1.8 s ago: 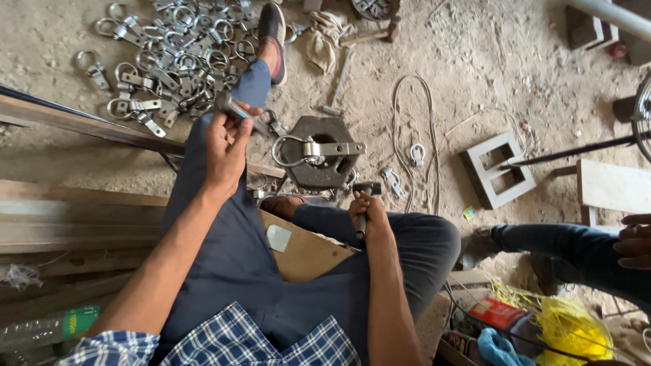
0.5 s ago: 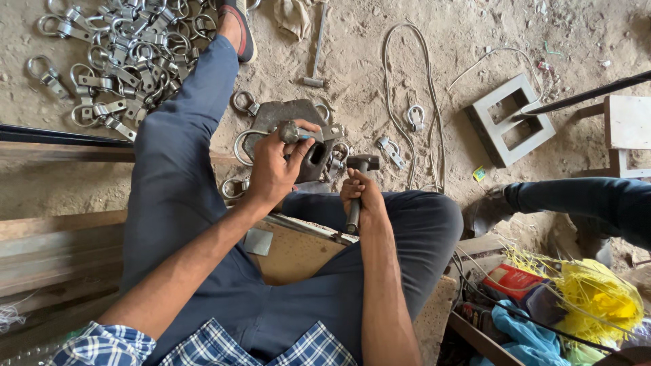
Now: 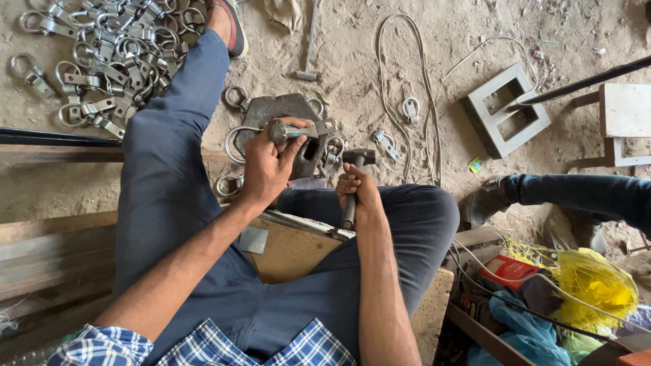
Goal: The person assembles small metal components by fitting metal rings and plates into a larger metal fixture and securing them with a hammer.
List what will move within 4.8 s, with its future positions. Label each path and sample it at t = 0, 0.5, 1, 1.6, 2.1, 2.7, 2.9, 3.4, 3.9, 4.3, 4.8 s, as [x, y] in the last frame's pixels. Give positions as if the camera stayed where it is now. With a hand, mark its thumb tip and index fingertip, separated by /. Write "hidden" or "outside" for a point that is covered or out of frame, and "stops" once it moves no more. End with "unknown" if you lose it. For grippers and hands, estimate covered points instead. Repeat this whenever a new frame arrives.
metal-handled hammer: [354, 182] [353, 182] [357, 178] [584, 285] [365, 266] [359, 214] [354, 215] [356, 211] [353, 209] [350, 208] [350, 198]
steel punch: [289, 132] [294, 130] [307, 131] [314, 132] [308, 130] [297, 128] [293, 121] [277, 116] [283, 121] [298, 125] [312, 120]
left hand: [304, 136]/[305, 128] [308, 134]/[308, 129] [316, 134]/[318, 123] [319, 140]/[319, 123] [315, 136]/[311, 123] [308, 133]/[308, 128] [303, 131]/[309, 121] [292, 122]/[290, 114] [300, 127]/[295, 120] [310, 131]/[307, 123] [317, 131]/[311, 122]
right hand: [352, 166]/[346, 166] [351, 165]/[346, 165] [360, 171]/[341, 176] [430, 248]/[421, 239] [356, 276]/[351, 268] [358, 208]/[347, 208] [352, 203]/[342, 205] [356, 204]/[345, 204] [351, 202]/[341, 202] [349, 202]/[336, 202] [352, 197]/[339, 205]

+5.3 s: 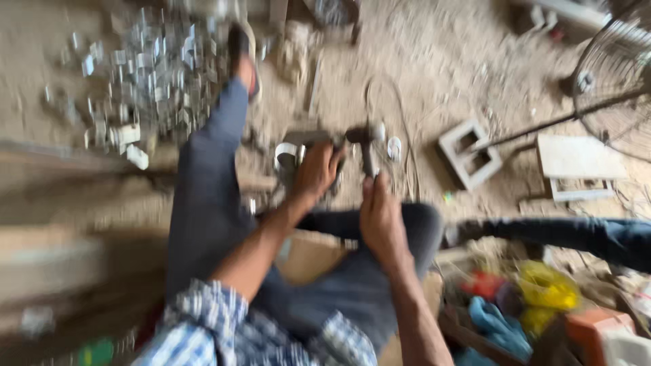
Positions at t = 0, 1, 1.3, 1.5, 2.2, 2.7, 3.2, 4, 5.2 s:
metal-handled hammer: [369, 168] [382, 196] [375, 162] [365, 166] [362, 170] [363, 171] [361, 170] [366, 173] [367, 168]
steel punch: [338, 147] [282, 132] [246, 156] [266, 153] [266, 155] [265, 154] [266, 151] [255, 136] [329, 152]
metal ring with folded plate: [301, 156] [301, 156] [301, 156] [318, 165] [315, 165] [312, 164] [313, 163] [306, 162] [306, 162]
left hand: [345, 154]/[337, 151] [301, 138]/[301, 137] [274, 156]/[265, 149] [288, 163]/[275, 168] [288, 165]/[280, 168] [286, 163]/[280, 165] [288, 162]/[281, 162] [272, 141]/[272, 137] [346, 155]/[345, 151]
right hand: [366, 200]/[376, 184] [370, 198]/[371, 199] [360, 174]/[364, 165] [352, 180]/[353, 167] [347, 185]/[356, 169] [343, 180]/[350, 172] [341, 182]/[351, 173] [350, 184]/[356, 168] [354, 181]/[358, 165]

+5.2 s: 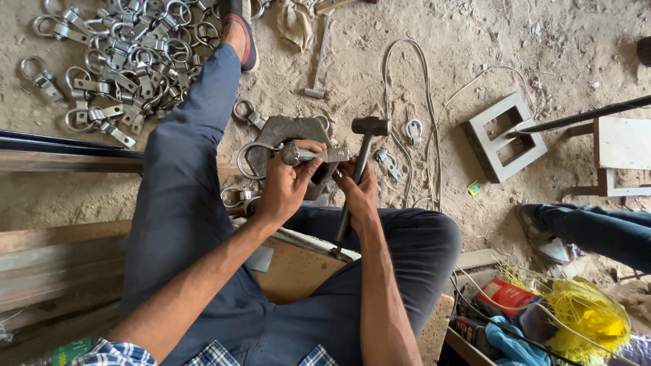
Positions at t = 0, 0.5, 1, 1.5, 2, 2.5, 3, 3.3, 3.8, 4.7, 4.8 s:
metal-handled hammer: [360, 165] [368, 162] [377, 209] [354, 206] [610, 300] [383, 254] [394, 256] [436, 257] outside outside outside
steel punch: [300, 155] [315, 157] [317, 155] [325, 152] [328, 151] [326, 155] [321, 156] [315, 155] [314, 158] [301, 144] [302, 145]
right hand: [344, 180]/[350, 160] [356, 162]/[353, 166] [369, 222]/[360, 227] [344, 227]/[344, 232] [429, 245]/[436, 230] [371, 278]/[377, 267] [390, 289]/[389, 309] [404, 294]/[403, 302] outside/[453, 323] outside/[447, 323] outside/[444, 321]

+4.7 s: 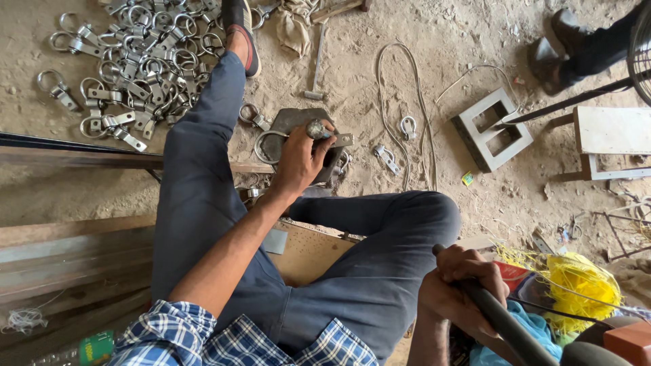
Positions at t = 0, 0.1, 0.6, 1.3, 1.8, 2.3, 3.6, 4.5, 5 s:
metal-handled hammer: [503, 320] [502, 323] [463, 268] [381, 225] [391, 157] [378, 128] [349, 139] stops
steel punch: [320, 131] [321, 132] [329, 130] [338, 118] [310, 115] [291, 125] [298, 134] [299, 138] [309, 133]
left hand: [334, 138]/[330, 131] [334, 138]/[331, 130] [338, 140]/[331, 136] [338, 133]/[332, 127] [316, 124]/[315, 118] [301, 129]/[301, 124] [312, 140]/[311, 136] [313, 142]/[309, 134] [320, 140]/[319, 138]
right hand: [493, 338]/[461, 276] [490, 338]/[458, 276] [442, 280]/[430, 254] [382, 248]/[376, 263] [345, 188]/[360, 198] [351, 159]/[361, 175] [355, 148]/[348, 174] [348, 149]/[343, 178] [353, 146]/[347, 175]

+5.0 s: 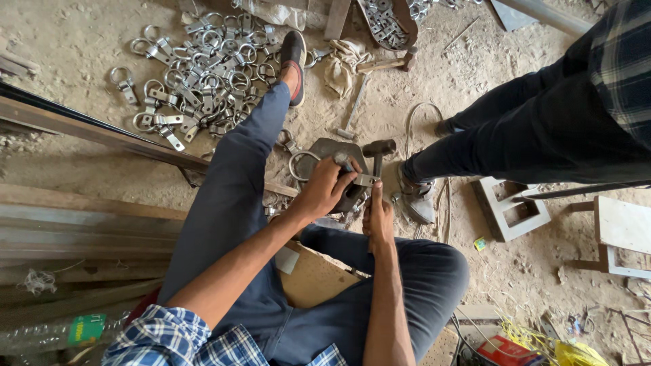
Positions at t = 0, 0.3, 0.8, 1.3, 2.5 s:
left hand: [353, 171]/[353, 169] [350, 163]/[350, 162] [364, 173]/[361, 165] [366, 170]/[363, 163] [369, 171]/[369, 165]

